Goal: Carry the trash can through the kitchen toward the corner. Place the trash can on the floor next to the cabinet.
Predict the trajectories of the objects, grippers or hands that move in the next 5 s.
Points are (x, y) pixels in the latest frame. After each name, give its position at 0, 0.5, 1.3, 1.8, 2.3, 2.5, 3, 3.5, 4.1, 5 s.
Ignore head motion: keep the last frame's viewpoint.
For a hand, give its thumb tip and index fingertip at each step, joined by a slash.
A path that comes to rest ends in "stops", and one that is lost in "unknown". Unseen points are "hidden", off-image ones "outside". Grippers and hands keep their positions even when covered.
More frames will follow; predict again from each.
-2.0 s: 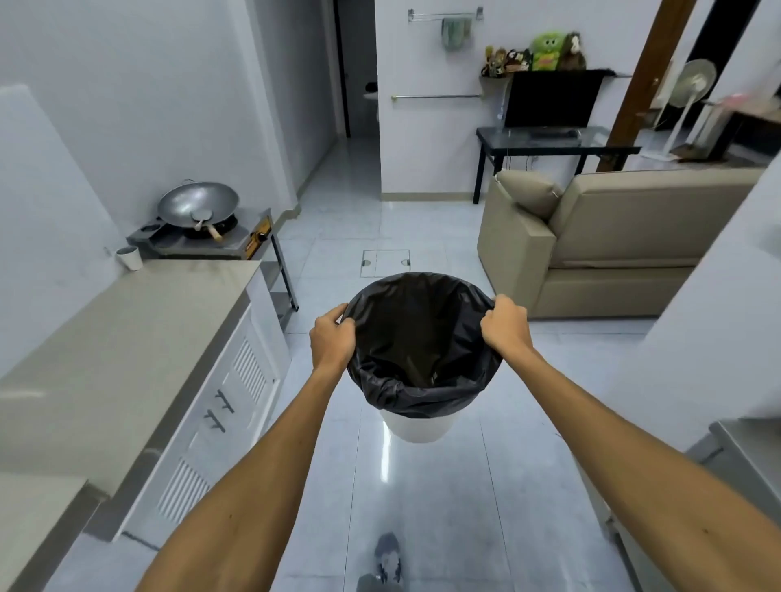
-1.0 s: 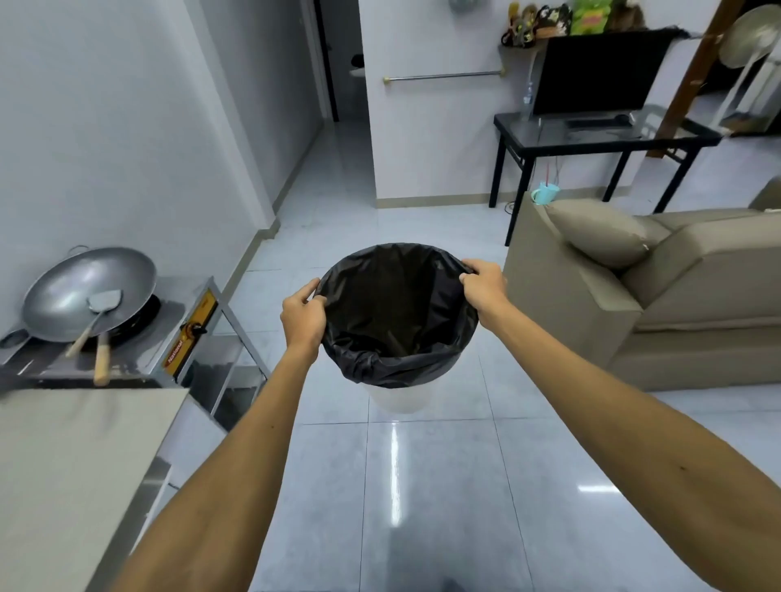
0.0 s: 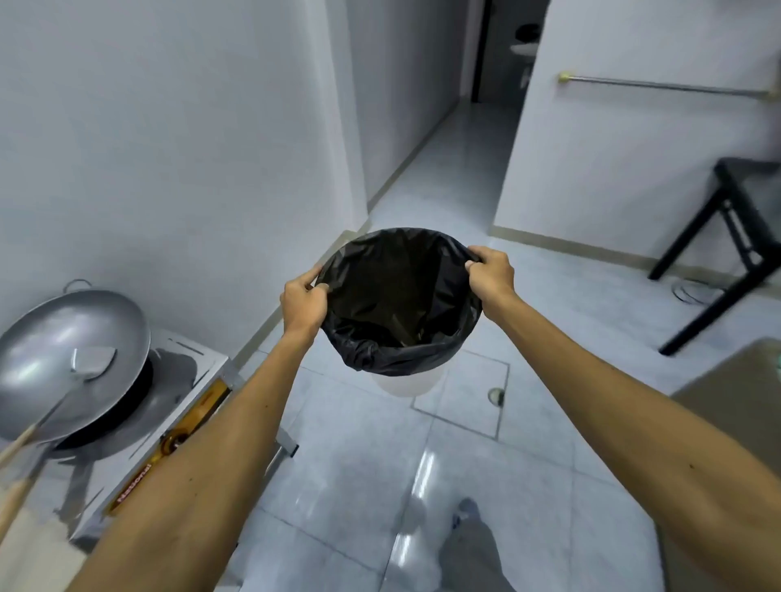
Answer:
white trash can with black liner: (400, 309) (342, 232) (277, 241) (276, 279) (301, 344) (302, 358) (305, 376) (305, 378) (305, 374) (278, 363)
left hand: (324, 290)/(324, 266) (280, 236)/(271, 221) (232, 266)/(214, 260) (244, 308)/(228, 305) (276, 371)/(263, 371) (277, 384)/(266, 382) (282, 402)/(272, 400) (280, 400)/(270, 398) (305, 391)/(294, 399) (273, 378)/(254, 388)
right hand: (476, 271)/(460, 260) (382, 188)/(370, 179) (289, 202)/(277, 198) (283, 247)/(272, 244) (304, 315)/(295, 313) (305, 329)/(296, 326) (307, 347)/(299, 344) (305, 348)/(298, 344) (328, 355)/(321, 358) (296, 343)/(289, 343)

